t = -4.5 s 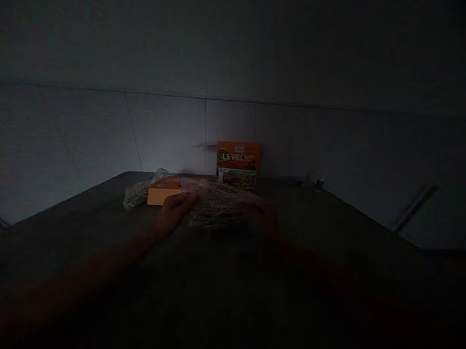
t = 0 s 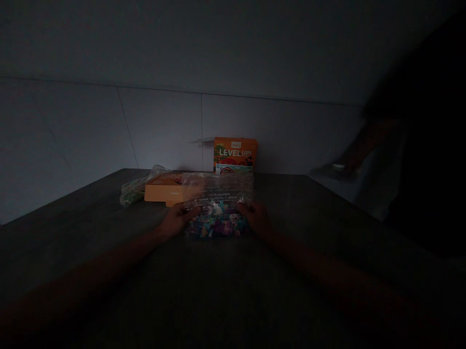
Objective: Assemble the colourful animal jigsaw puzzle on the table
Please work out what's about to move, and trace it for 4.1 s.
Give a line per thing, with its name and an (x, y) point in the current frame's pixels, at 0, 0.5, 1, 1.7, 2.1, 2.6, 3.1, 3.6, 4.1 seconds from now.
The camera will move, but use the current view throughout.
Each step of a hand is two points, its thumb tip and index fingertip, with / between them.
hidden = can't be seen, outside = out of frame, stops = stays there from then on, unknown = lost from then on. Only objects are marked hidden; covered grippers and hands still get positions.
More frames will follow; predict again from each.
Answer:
right hand: (237, 205)/(236, 209) (238, 205)/(235, 208) (233, 217)/(230, 217) (233, 208)/(231, 215) (234, 207)/(231, 210) (243, 204)/(254, 186) (219, 239)/(214, 213) (225, 230)/(224, 211) (227, 223)/(228, 204)

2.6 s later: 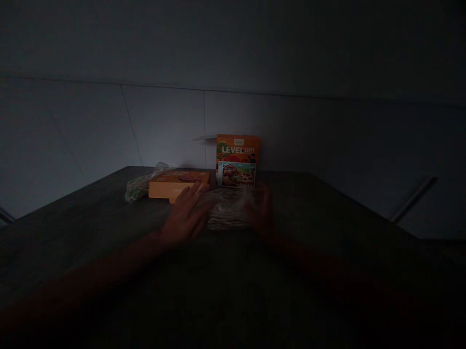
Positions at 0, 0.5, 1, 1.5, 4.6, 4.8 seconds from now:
clear bag of orange-backed puzzle pieces: (228, 209) (224, 213) (220, 215) (220, 213) (220, 205) (230, 200)
left hand: (206, 213)/(211, 196) (214, 223)/(223, 202) (206, 224)/(215, 211) (210, 220)/(212, 208) (200, 195)/(202, 207) (198, 195)/(198, 196)
right hand: (246, 202)/(257, 183) (221, 236)/(217, 210) (227, 227)/(227, 208) (229, 220)/(231, 202) (242, 198)/(245, 212) (251, 193)/(251, 207)

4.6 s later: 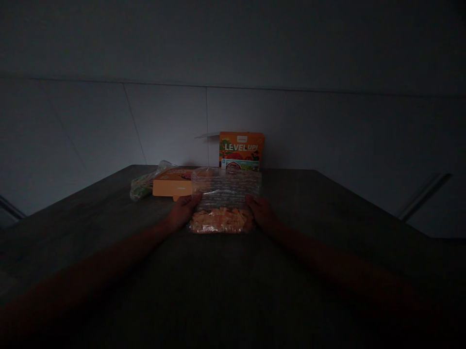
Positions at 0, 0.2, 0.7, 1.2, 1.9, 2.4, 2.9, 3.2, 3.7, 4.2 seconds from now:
clear bag of orange-backed puzzle pieces: (224, 203) (233, 198) stops
left hand: (203, 193)/(205, 204) (201, 193)/(201, 194) (209, 210)/(209, 213) (204, 206)/(202, 210) (209, 211)/(207, 213) (206, 207)/(206, 211) (210, 207)/(206, 212) (207, 214)/(211, 214) (208, 210)/(209, 213) (205, 203)/(203, 213)
right hand: (245, 196)/(249, 210) (254, 191)/(255, 205) stops

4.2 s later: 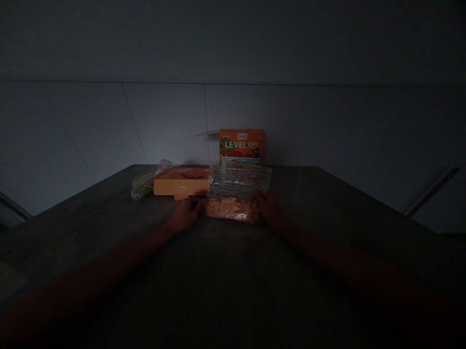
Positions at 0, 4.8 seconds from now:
clear bag of orange-backed puzzle pieces: (236, 194) (289, 179)
clear plastic bag for green-backed pieces: (149, 180) (216, 224)
stack of green-backed puzzle pieces: (142, 189) (232, 229)
left hand: (206, 201)/(203, 210) (196, 199)/(199, 201)
right hand: (254, 190)/(254, 202) (245, 204)/(238, 202)

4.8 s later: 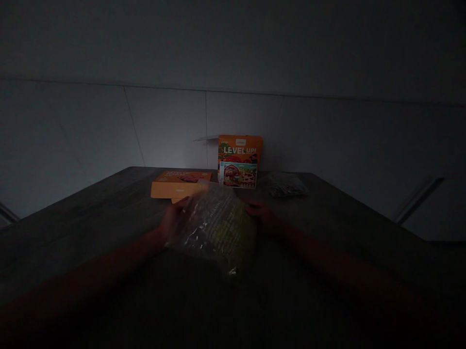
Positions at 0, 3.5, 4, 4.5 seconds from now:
clear plastic bag for green-backed pieces: (215, 228) (218, 238) (218, 235) (217, 226)
left hand: (194, 202)/(197, 205) (233, 255)/(232, 226) (230, 253)/(234, 224) (229, 236)/(231, 217)
right hand: (243, 209)/(236, 206) (240, 204)/(242, 212) (241, 202)/(243, 211) (246, 198)/(248, 207)

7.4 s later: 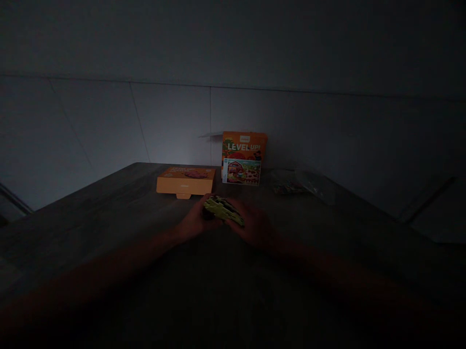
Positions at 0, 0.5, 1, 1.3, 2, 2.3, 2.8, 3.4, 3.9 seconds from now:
stack of green-backed puzzle pieces: (222, 210) (222, 226) (224, 225) (225, 225) (223, 224) (222, 225) (221, 226) (221, 223) (219, 230)
left hand: (223, 224)/(219, 199) (220, 234)/(228, 210) (221, 243)/(224, 208) (222, 243)/(224, 206) (219, 241)/(222, 212) (217, 242)/(223, 216) (216, 245)/(219, 213) (215, 241)/(218, 208) (210, 236)/(217, 209)
right hand: (228, 220)/(224, 200) (223, 240)/(213, 216) (226, 249)/(227, 207) (229, 248)/(225, 208) (225, 243)/(227, 211) (225, 242)/(226, 217) (226, 243)/(223, 211) (224, 240)/(220, 210) (225, 236)/(223, 207)

